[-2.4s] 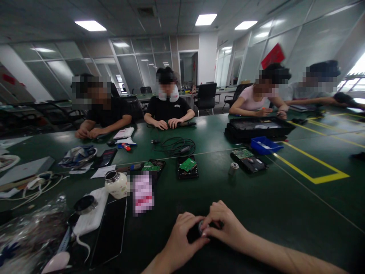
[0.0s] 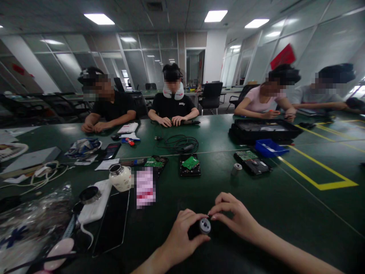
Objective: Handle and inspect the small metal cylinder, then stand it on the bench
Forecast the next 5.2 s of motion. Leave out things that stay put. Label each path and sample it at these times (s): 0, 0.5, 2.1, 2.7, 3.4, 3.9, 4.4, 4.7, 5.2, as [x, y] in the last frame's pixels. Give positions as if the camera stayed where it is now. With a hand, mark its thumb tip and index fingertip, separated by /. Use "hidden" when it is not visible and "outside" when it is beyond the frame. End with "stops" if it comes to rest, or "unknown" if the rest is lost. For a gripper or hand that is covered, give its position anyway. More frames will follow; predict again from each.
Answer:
right hand: [212, 216]/[209, 216] [204, 224]/[204, 225] [209, 226]/[205, 222] [213, 228]/[202, 215] [209, 227]/[200, 222] [229, 203]/[224, 195] [215, 222]/[211, 218] [207, 225]/[204, 227] [208, 228]/[202, 237]

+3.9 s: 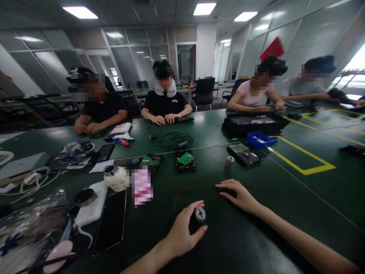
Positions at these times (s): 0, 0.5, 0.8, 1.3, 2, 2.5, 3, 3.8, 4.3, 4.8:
right hand: [223, 192]/[218, 186] [209, 210]/[205, 207] [202, 213]/[199, 215] [203, 216]/[198, 224] [205, 223]/[195, 215] [200, 214]/[195, 211] [202, 211]/[200, 211] [222, 189]/[221, 187] [230, 187]/[233, 194] [222, 192]/[219, 190]

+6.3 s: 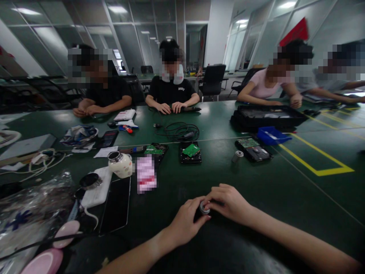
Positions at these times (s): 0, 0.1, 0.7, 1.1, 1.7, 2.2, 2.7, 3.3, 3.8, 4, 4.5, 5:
right hand: [205, 206]/[204, 206] [205, 207]/[204, 205] [206, 204]/[205, 204] [227, 182]/[225, 180] [214, 198]/[212, 197] [203, 207]/[205, 206] [208, 206]/[202, 205] [204, 207]/[204, 205] [229, 183]/[228, 183] [231, 186]/[229, 183] [223, 194]/[220, 192] [205, 207]/[203, 205]

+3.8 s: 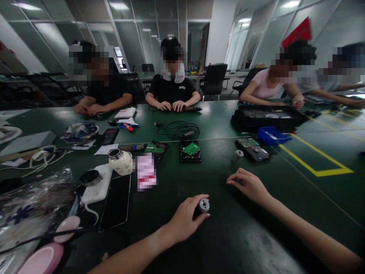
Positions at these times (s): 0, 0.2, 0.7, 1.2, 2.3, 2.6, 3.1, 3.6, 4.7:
right hand: [229, 182]/[228, 182] [230, 185]/[229, 182] [223, 192]/[219, 190] [205, 205]/[203, 203] [206, 202]/[203, 204] [205, 202]/[205, 202] [231, 185]/[229, 183] [219, 196]/[217, 194] [203, 206]/[205, 202]

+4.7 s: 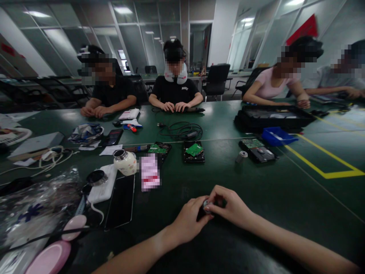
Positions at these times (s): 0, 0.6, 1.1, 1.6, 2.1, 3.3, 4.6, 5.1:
right hand: [207, 207]/[209, 203] [206, 207]/[208, 204] [208, 205]/[209, 205] [210, 204]/[206, 205] [215, 196]/[213, 197] [209, 206]/[206, 205] [210, 206]/[205, 205] [216, 197]/[214, 197]

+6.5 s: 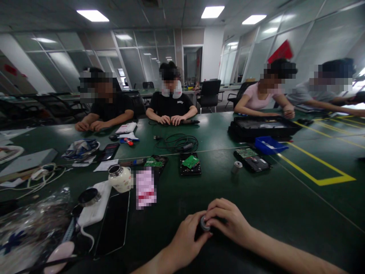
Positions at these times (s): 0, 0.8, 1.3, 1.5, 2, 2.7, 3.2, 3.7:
right hand: [207, 221]/[204, 222] [207, 225]/[207, 224] [212, 226]/[200, 226] [209, 223]/[200, 228] [207, 225]/[203, 222] [205, 222]/[206, 218] [209, 216]/[207, 218] [225, 197]/[222, 194]

